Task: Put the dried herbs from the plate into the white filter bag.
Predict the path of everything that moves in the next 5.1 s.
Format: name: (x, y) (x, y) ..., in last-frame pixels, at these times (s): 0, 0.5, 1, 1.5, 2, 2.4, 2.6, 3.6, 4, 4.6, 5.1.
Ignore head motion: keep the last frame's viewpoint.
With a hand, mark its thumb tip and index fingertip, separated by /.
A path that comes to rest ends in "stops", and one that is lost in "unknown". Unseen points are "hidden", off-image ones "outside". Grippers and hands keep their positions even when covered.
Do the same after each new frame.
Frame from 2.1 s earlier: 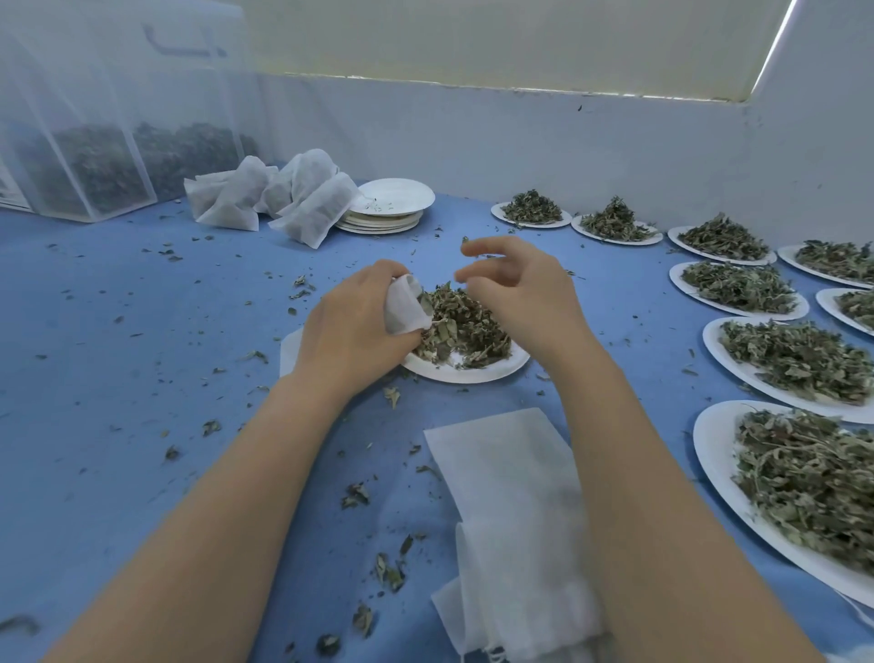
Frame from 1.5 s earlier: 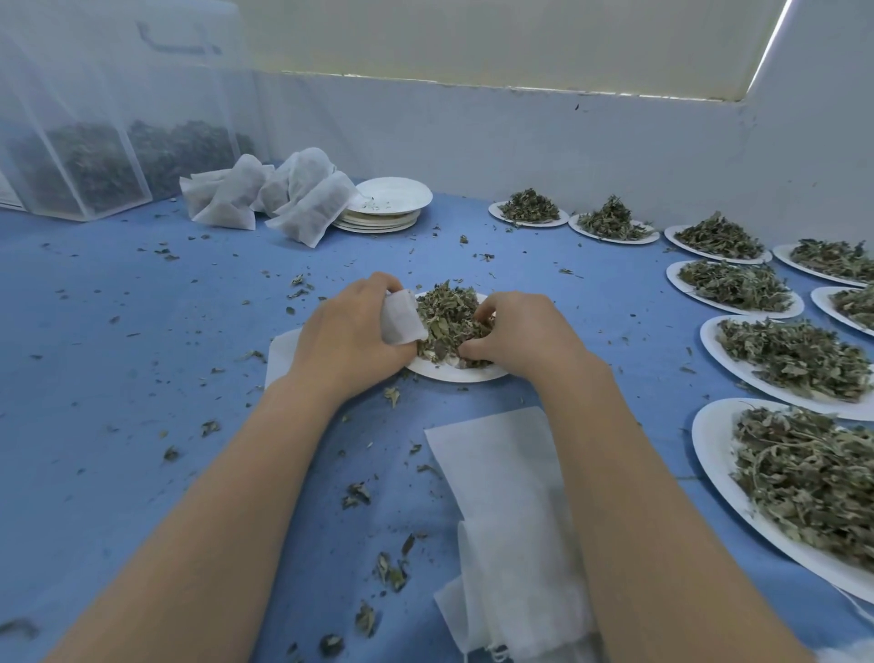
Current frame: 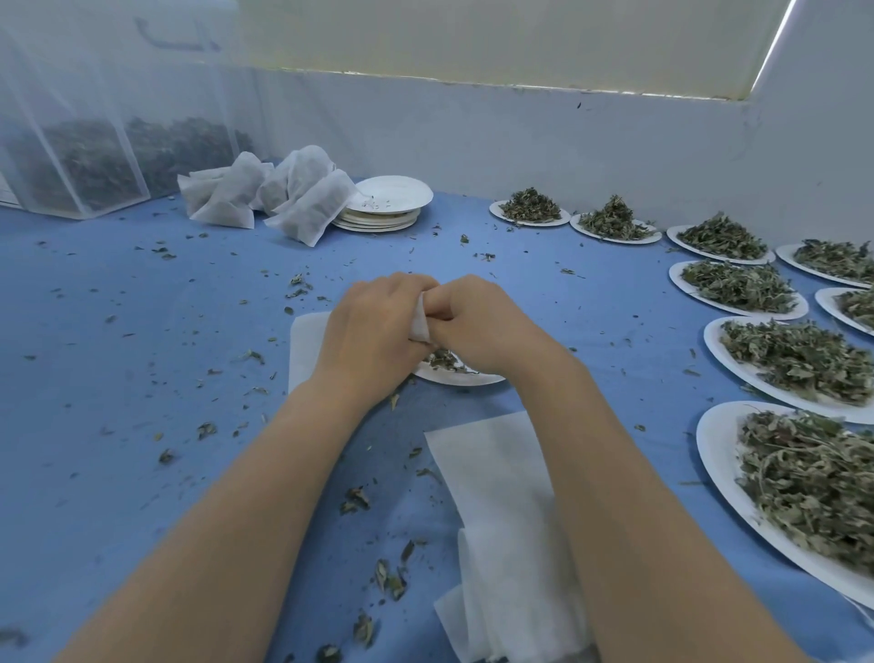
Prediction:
white filter bag: (317, 342) (405, 303) (385, 298) (388, 300) (405, 311) (399, 304) (401, 307) (390, 309) (354, 298) stops
pile of dried herbs: (444, 358) (446, 342) (444, 328) (441, 329) (440, 348) (435, 347) (435, 347) (435, 347) (435, 347) (419, 324) (431, 316)
left hand: (426, 334)/(426, 295) (394, 325)/(396, 275) (375, 320)/(364, 280) (383, 324)/(371, 288) (407, 330)/(400, 285) (418, 333)/(401, 284) (418, 334)/(405, 284) (410, 332)/(405, 291) (368, 314)/(352, 288) (369, 322)/(359, 293) (363, 320)/(353, 290)
right hand: (413, 322)/(422, 340) (445, 297)/(428, 278) (492, 333)/(469, 313) (448, 344)/(448, 336) (448, 309)/(431, 301) (442, 320)/(411, 280) (445, 312)/(430, 287) (433, 298)/(416, 296) (434, 277)/(416, 268) (422, 343)/(398, 317) (390, 336)/(412, 333)

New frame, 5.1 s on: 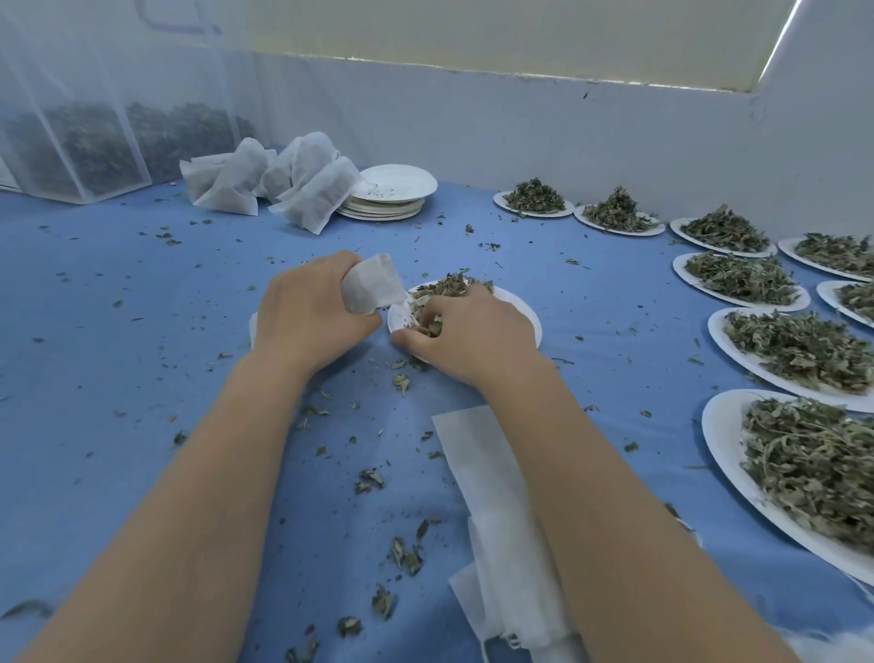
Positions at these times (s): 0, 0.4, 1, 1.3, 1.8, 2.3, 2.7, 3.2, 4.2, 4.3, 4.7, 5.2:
white filter bag: (362, 287) (362, 286) (356, 287) (349, 281) (399, 302) (401, 295) (410, 298) (395, 280) (339, 267) (347, 272) (378, 291) (403, 289)
pile of dried herbs: (444, 301) (443, 302) (460, 301) (461, 299) (442, 318) (446, 314) (449, 310) (452, 306) (450, 301) (452, 297) (445, 298) (458, 319)
left hand: (372, 307)/(362, 276) (370, 306)/(360, 277) (366, 305)/(352, 277) (360, 304)/(346, 273) (405, 324)/(401, 284) (416, 317)/(405, 275) (423, 314)/(414, 277) (374, 306)/(384, 247) (303, 291)/(324, 242) (320, 298)/(336, 243) (362, 310)/(365, 238) (404, 315)/(397, 260)
right hand: (399, 323)/(421, 320) (445, 333)/(447, 332) (505, 318)/(505, 318) (494, 300)/(492, 302) (429, 292)/(423, 296) (427, 286)/(420, 272) (406, 301)/(412, 325) (425, 262)/(421, 248) (458, 284)/(462, 274) (460, 272)/(461, 263) (432, 279)/(427, 266) (432, 287)/(409, 265)

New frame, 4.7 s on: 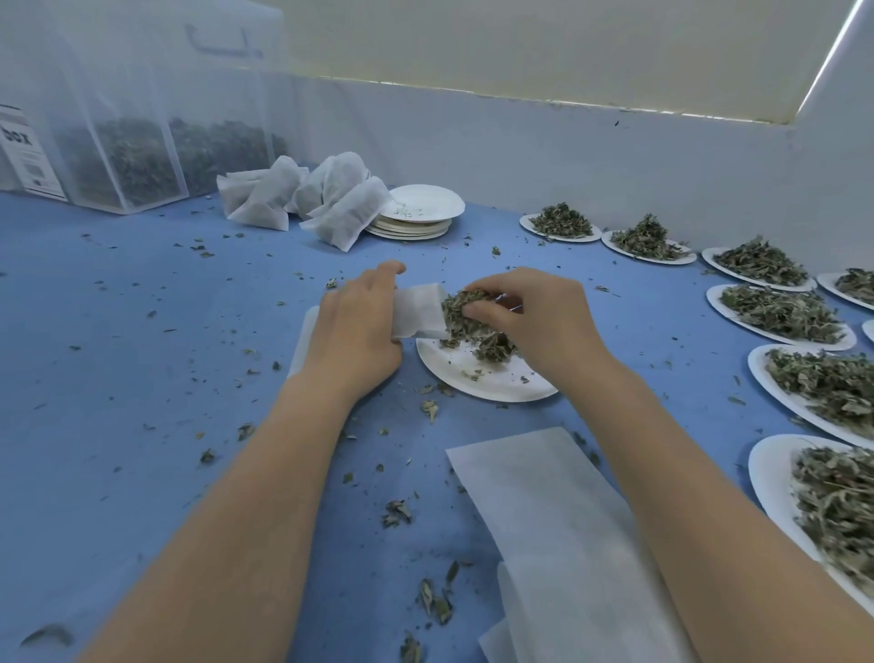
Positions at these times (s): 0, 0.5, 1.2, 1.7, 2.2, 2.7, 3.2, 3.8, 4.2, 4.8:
white filter bag: (407, 313) (433, 312) (432, 307) (447, 320) (434, 309) (418, 307) (417, 308) (418, 315) (434, 313) (428, 312)
pile of dried herbs: (477, 324) (491, 346) (487, 343) (487, 343) (487, 343) (474, 332) (471, 330) (470, 325) (472, 326) (469, 339)
left hand: (390, 331)/(397, 259) (433, 339)/(428, 282) (437, 327)/(425, 280) (461, 331)/(457, 300) (425, 336)/(431, 284) (408, 331)/(408, 287) (406, 328)/(404, 287) (413, 332)/(407, 293) (425, 335)/(427, 290) (436, 333)/(433, 288)
right hand: (463, 304)/(460, 290) (464, 312)/(442, 289) (463, 279)/(465, 272) (459, 325)/(468, 343) (456, 302)/(441, 289) (455, 365)/(471, 333) (456, 358)/(466, 325) (495, 315)/(484, 320) (451, 313)/(436, 306) (446, 308)/(434, 291)

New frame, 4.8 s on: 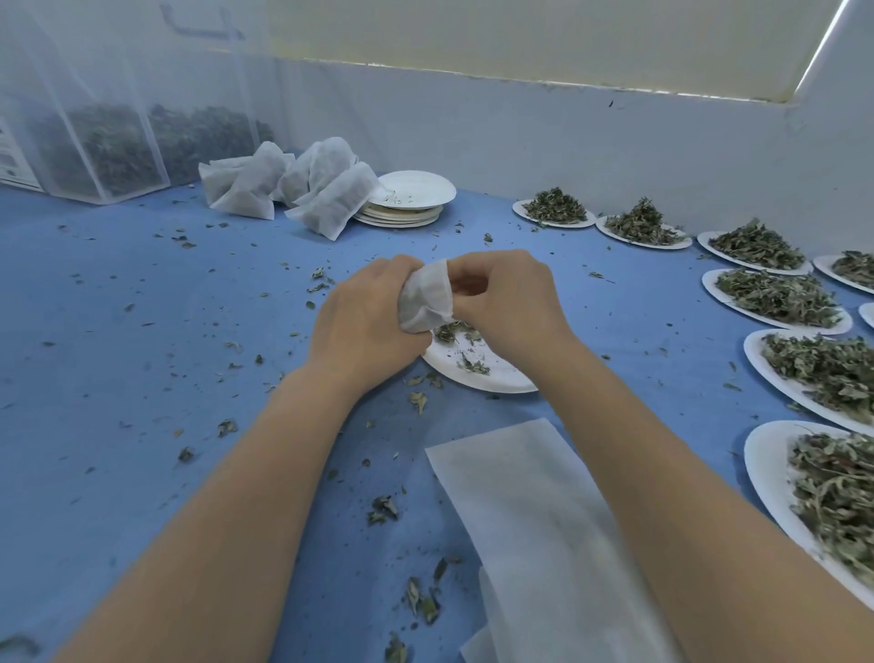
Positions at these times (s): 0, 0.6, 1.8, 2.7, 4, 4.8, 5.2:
white filter bag: (417, 301) (390, 292) (386, 285) (414, 304) (421, 283) (423, 287) (439, 284)
pile of dried herbs: (459, 335) (459, 335) (459, 335) (499, 299) (456, 260) hidden hidden
left hand: (425, 323)/(422, 276) (395, 316)/(386, 274) (385, 305)/(372, 264) (417, 324)/(414, 282) (460, 298)/(419, 287) (450, 300)/(425, 274) (487, 317)/(449, 261)
right hand: (434, 296)/(421, 278) (501, 314)/(451, 276) (503, 304)/(469, 299) (472, 280)/(459, 287) (435, 269)/(430, 254) (422, 295)/(408, 280) (456, 278)/(457, 293)

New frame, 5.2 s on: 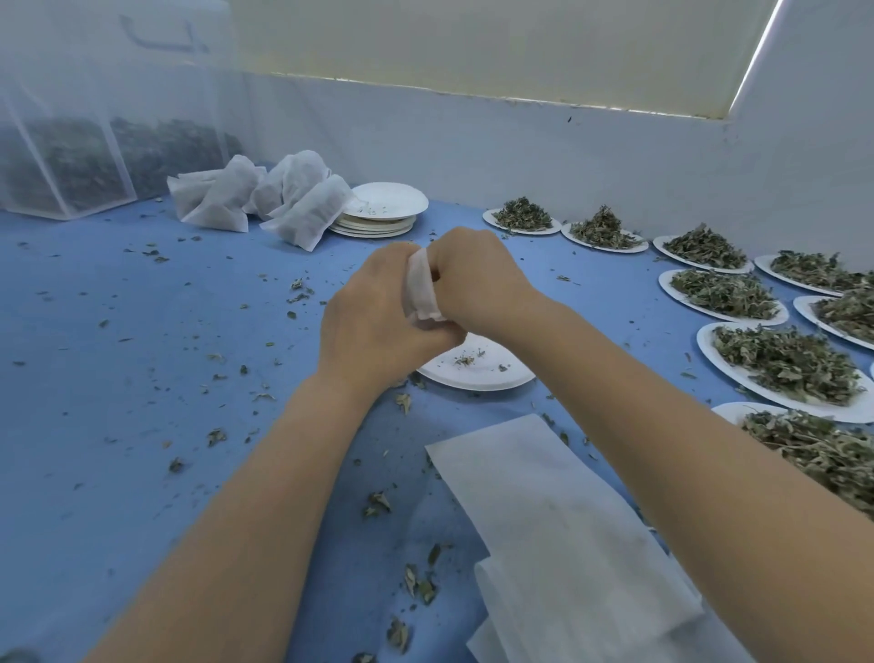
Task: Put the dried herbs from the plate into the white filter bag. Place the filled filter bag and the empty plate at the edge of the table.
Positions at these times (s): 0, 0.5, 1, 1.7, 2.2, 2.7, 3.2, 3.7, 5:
white filter bag: (419, 290) (395, 301) (387, 291) (323, 182) (315, 189) (318, 177) (319, 204) stops
white paper plate: (475, 355) (475, 355) (463, 338) (410, 196) (381, 191) (388, 187) (392, 196) stops
left hand: (465, 320)/(428, 268) (406, 333)/(390, 266) (400, 316)/(371, 276) (343, 214)/(300, 193) (331, 206)/(300, 196) (340, 208)/(314, 182) (453, 301)/(442, 254) (737, 346)/(730, 299) (663, 373)/(689, 389)
right hand: (435, 284)/(436, 298) (448, 291)/(406, 291) (421, 379)/(519, 305) (371, 222)/(450, 188) (353, 199)/(411, 191) (375, 217)/(355, 182) (454, 301)/(446, 228) (742, 348)/(738, 274) (809, 372)/(862, 432)

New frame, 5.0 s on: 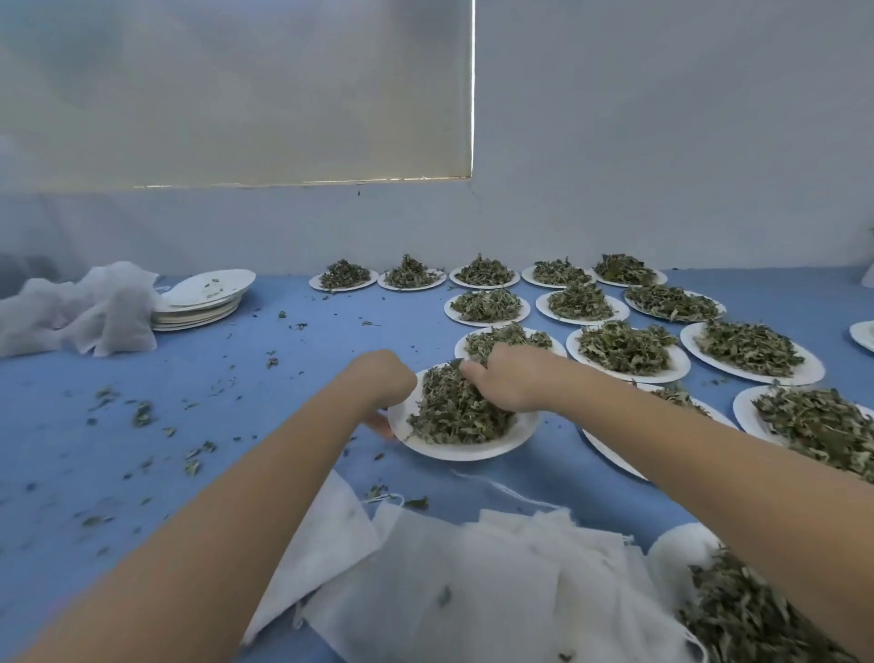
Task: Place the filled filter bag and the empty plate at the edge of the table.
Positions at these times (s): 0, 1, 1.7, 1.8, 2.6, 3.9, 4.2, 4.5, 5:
paper plate heaped with dried herbs: (462, 407) (196, 410) (185, 419) stops
white filter bag: (317, 540) (317, 540) (312, 490) (312, 488) (194, 359) (168, 359) (171, 374) (165, 392) (176, 392)
left hand: (390, 384)/(396, 392) (146, 410)/(132, 397) (264, 488)/(237, 488) (263, 489)/(243, 489) (112, 379)/(103, 371) (105, 309)/(109, 342) (120, 320)/(140, 327) (117, 319)/(139, 334) (133, 328)/(146, 365)
right hand: (463, 360)/(488, 390) (227, 350)/(271, 346) (281, 444)/(327, 465) (279, 452)/(319, 447) (238, 341)/(244, 348) (215, 327)/(215, 317) (129, 342)/(142, 330) (148, 349)/(162, 334) (137, 345)/(144, 351)

